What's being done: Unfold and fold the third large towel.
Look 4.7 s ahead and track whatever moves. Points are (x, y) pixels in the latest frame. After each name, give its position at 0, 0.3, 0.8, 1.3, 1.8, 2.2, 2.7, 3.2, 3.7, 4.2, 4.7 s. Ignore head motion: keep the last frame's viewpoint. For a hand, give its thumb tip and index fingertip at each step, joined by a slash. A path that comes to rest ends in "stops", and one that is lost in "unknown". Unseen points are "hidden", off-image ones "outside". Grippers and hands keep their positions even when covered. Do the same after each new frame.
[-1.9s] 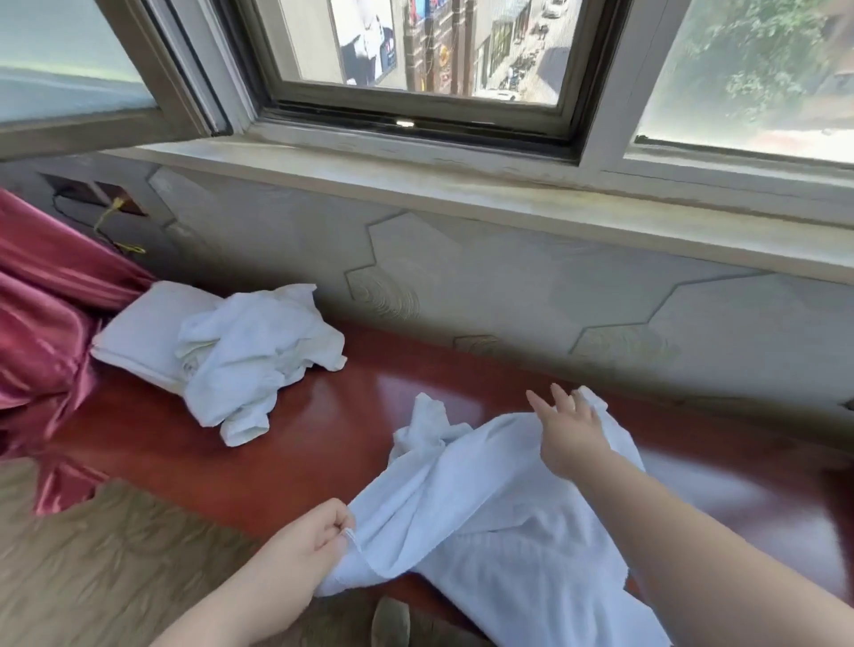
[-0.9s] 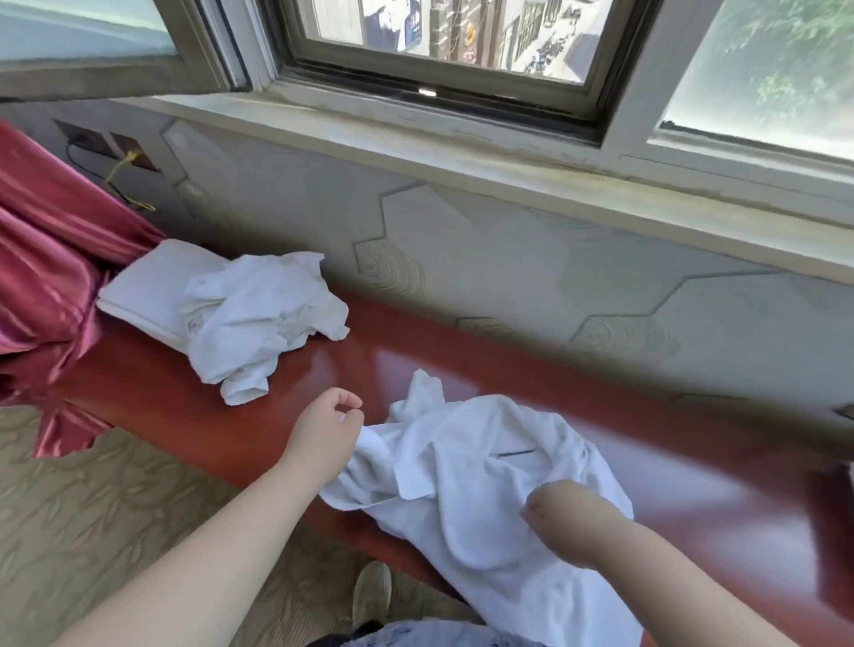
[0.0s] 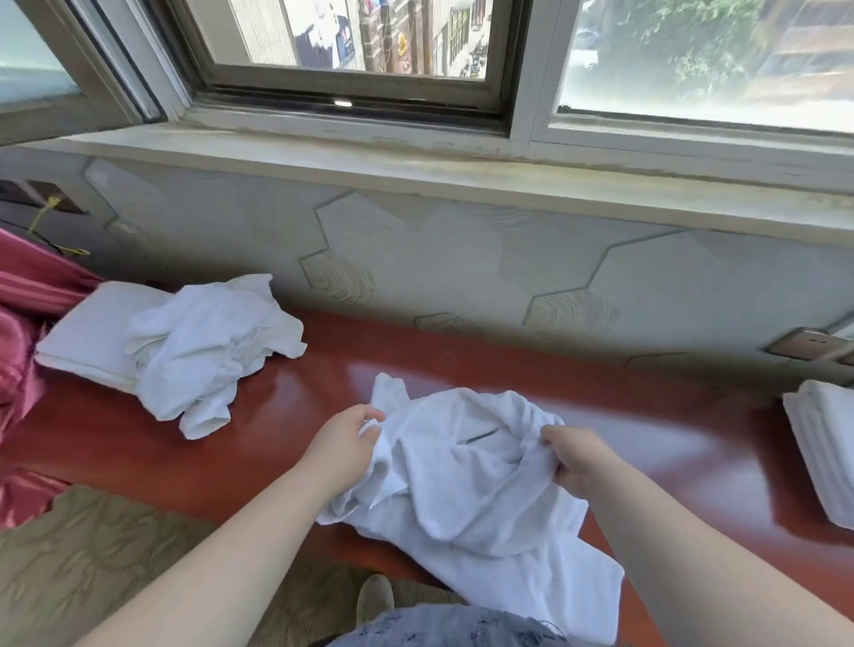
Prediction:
large white towel: (474, 507) (465, 489) (453, 457) (485, 641) hidden hidden hidden hidden hidden hidden hidden
left hand: (372, 427)/(385, 420) (366, 424)/(359, 432) (293, 272)/(308, 275) (122, 189)/(139, 183) outside outside outside outside outside outside outside
right hand: (541, 444)/(537, 445) (556, 406)/(540, 439) (710, 369)/(713, 369) outside unknown

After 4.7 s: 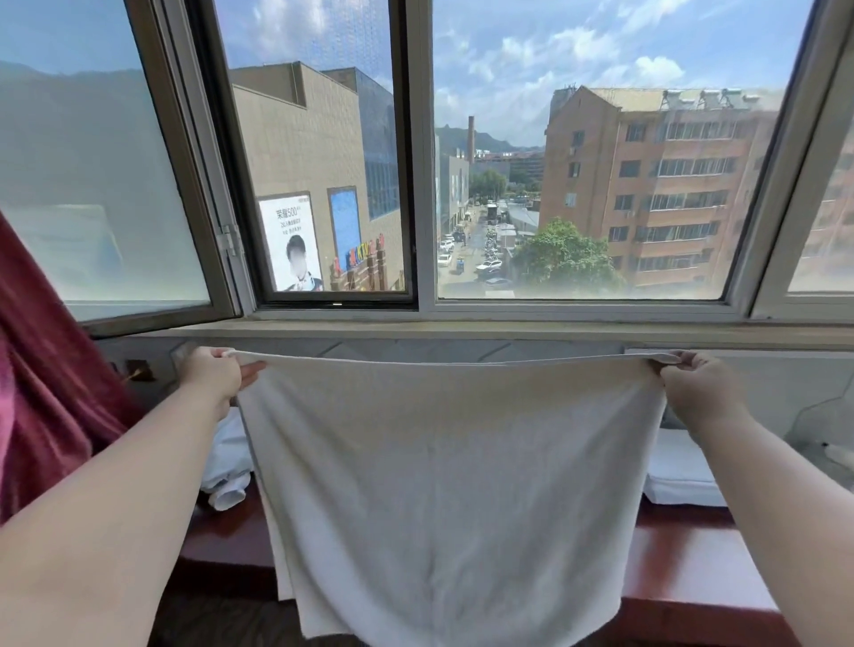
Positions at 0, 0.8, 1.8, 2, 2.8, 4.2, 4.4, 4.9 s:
large white towel: (447, 496) (434, 477) (439, 495) (442, 489) (442, 490) (403, 495) (396, 503) (402, 516)
left hand: (226, 357)/(229, 350) (299, 403)/(301, 400) (378, 444)/(362, 429) (376, 439)/(359, 428) (377, 469)/(371, 455) (303, 517)/(294, 524) (290, 534)/(275, 537) (269, 565)/(266, 579)
right hand: (671, 378)/(655, 366) (578, 415)/(571, 418) (502, 447)/(536, 438) (503, 443)/(534, 435) (429, 453)/(436, 442) (330, 473)/(340, 458) (321, 482)/(332, 462) (303, 486)/(324, 462)

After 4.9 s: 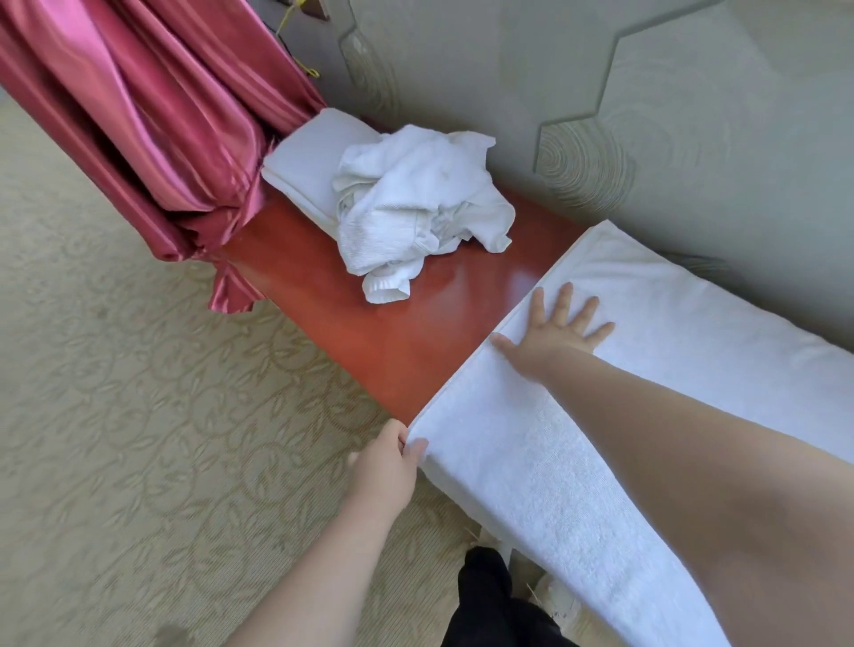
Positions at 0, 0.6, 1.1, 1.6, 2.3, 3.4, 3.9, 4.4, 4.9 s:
large white towel: (640, 474) (709, 516) stops
left hand: (414, 433)/(405, 452) (496, 478)/(483, 412) (763, 632)/(792, 571) (804, 629)/(792, 540) (783, 627)/(780, 542) (837, 387)/(818, 349) (781, 456)/(800, 414) (550, 636)/(574, 592) (508, 520)/(477, 480)
right hand: (492, 328)/(542, 289) (658, 544)/(682, 499) outside outside (844, 569)/outside outside outside outside outside

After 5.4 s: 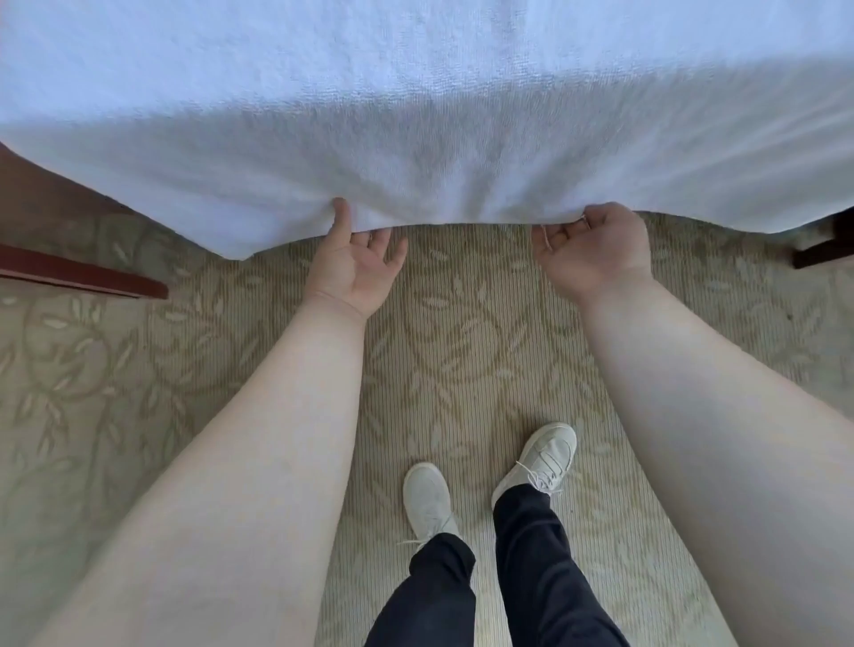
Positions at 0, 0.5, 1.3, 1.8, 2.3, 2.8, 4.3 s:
large white towel: (440, 73) outside hidden hidden hidden hidden hidden
left hand: (346, 197)/(368, 199) (270, 312)/(289, 317) outside unknown
right hand: (574, 218)/(567, 195) (700, 282)/(670, 289) unknown

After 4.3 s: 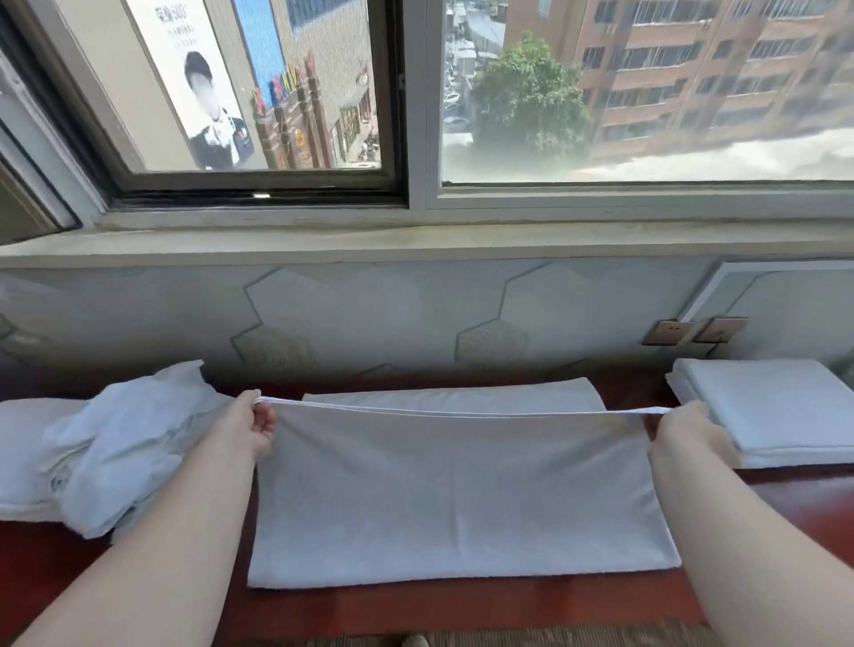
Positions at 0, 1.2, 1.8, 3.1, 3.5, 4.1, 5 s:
large white towel: (460, 487) (459, 462) (457, 466) (456, 457) stops
left hand: (263, 392)/(260, 400) (319, 376)/(311, 385) (446, 387)/(439, 380) (419, 388)/(410, 367) (414, 418)/(407, 389) (502, 460)/(495, 425) (538, 446)/(527, 412)
right hand: (701, 417)/(692, 425) (573, 375)/(569, 371) (476, 386)/(475, 376) (496, 380)/(508, 369) (503, 405)/(508, 382) (583, 455)/(594, 429) (582, 370)/(585, 371)

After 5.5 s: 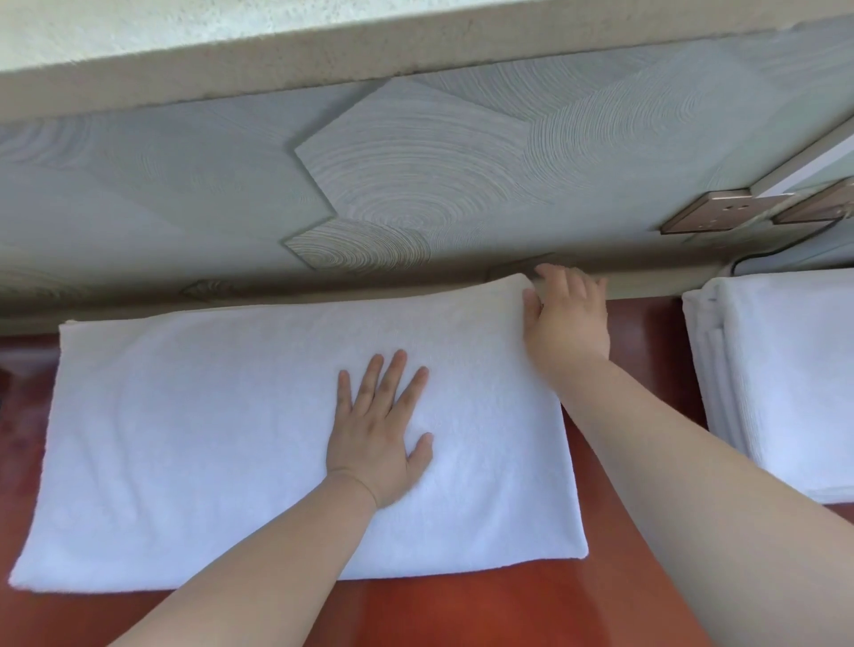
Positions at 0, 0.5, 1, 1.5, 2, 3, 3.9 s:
large white towel: (307, 440) (307, 440) (340, 487) (394, 464) (394, 464) (335, 479) (354, 525)
left hand: (422, 430)/(415, 368) (432, 448)/(420, 382) (462, 507)/(454, 442) (211, 538)/(181, 485) (99, 564)/(65, 514) (47, 621)/(38, 622) outside
right hand: (533, 296)/(541, 277) (504, 485)/(524, 421) (507, 537)/(526, 470) (379, 508)/(382, 437) (123, 456)/(133, 397) (119, 382)/(131, 364) (189, 356)/(162, 368)

